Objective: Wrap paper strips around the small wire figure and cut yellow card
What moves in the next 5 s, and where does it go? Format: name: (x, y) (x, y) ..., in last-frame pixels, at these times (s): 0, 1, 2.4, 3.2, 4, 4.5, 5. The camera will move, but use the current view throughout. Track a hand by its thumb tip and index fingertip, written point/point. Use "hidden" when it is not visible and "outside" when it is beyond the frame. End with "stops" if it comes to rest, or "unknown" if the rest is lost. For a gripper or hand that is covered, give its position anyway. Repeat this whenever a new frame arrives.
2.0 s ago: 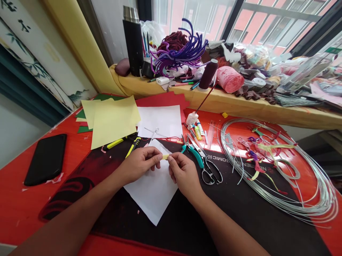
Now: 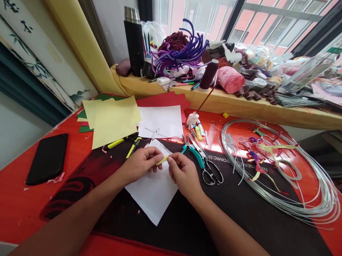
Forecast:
left hand: (167, 156)/(163, 162) (169, 158)/(164, 162) (167, 156)/(163, 159) (166, 155)/(162, 159) (162, 151)/(159, 150) (129, 138)/(130, 128) (123, 137)/(129, 134)

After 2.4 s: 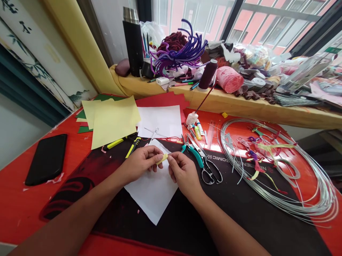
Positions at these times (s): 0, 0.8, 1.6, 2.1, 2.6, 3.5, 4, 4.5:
small yellow paper strip: (163, 159) (161, 160) (160, 163) (160, 164) (160, 164) (172, 155) (163, 170) hidden
large yellow card sheet: (114, 122) (114, 122) (114, 122) (114, 122) (112, 117) (136, 157) stops
left hand: (167, 156)/(163, 159) (165, 155)/(161, 159) (161, 151)/(159, 150) (128, 138)/(130, 128) (122, 137)/(128, 134) (151, 194)/(155, 184) (160, 174)/(165, 168) (157, 183)/(158, 186)
right hand: (168, 156)/(166, 162) (166, 157)/(166, 164) (165, 158)/(167, 164) (165, 158)/(166, 165) (164, 158)/(167, 164) (180, 153)/(179, 157) (169, 171)/(166, 171) (167, 185)/(166, 186)

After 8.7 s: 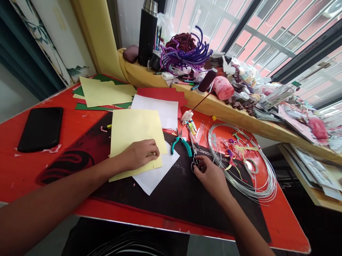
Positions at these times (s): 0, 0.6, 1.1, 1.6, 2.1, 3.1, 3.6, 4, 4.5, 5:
metal scissors with black handles: (195, 154) (198, 174) (178, 207) (168, 214) (165, 208) (162, 207) (161, 205) (161, 204) (160, 202) (159, 200)
right hand: (195, 166)/(195, 160) (198, 177)/(198, 171) (183, 228)/(176, 208) (176, 249)/(166, 215) (167, 241)/(162, 208) (160, 225)/(161, 204) (158, 224)/(160, 205) (157, 223)/(160, 203) (155, 220)/(158, 201) (155, 218)/(158, 199)

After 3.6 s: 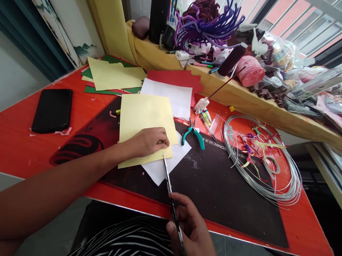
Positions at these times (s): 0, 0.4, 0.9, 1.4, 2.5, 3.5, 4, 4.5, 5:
metal scissors with black handles: (172, 199) (171, 198) (170, 196) (169, 194) (169, 192) (169, 189) (169, 188) (191, 187) (190, 138)
left hand: (165, 144)/(166, 148) (165, 144)/(167, 148) (165, 145)/(167, 148) (165, 144)/(167, 148) (164, 143)/(168, 148) (164, 142)/(168, 148) (164, 142)/(167, 148) (167, 143)/(169, 145) (169, 159)/(167, 146)
right hand: (167, 218)/(168, 196) (167, 217)/(169, 194) (165, 214)/(167, 193) (164, 211)/(167, 190) (163, 207)/(167, 187) (162, 206)/(166, 185) (163, 205)/(167, 184) (198, 210)/(187, 184) (186, 148)/(188, 136)

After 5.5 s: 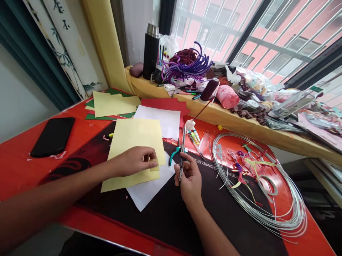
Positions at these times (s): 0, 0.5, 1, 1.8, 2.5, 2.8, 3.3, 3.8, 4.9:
small yellow paper strip: (154, 165) (169, 132) (169, 132) (169, 132) (169, 132) (169, 132) (169, 132) (169, 132) hidden
large yellow card sheet: (135, 151) (135, 151) (137, 153) (141, 153) (139, 165) (140, 167) (172, 138) (139, 93) (150, 118)
metal scissors with black handles: (182, 154) (180, 157) (178, 157) (176, 160) (179, 174) (180, 175) (194, 173) (168, 167) (152, 185)
left hand: (158, 162)/(153, 163) (161, 126)/(158, 117) (129, 134)/(122, 121) (133, 135)/(131, 118) (134, 132)/(134, 116) (140, 136)/(141, 120) (138, 137)/(139, 134) (116, 113)/(117, 115) (120, 119)/(120, 119)
right hand: (176, 162)/(179, 154) (174, 164)/(177, 155) (172, 165)/(174, 156) (170, 166)/(170, 159) (173, 166)/(171, 160) (173, 166)/(173, 169) (186, 161)/(188, 168) (166, 176)/(164, 161) (157, 204)/(150, 175)

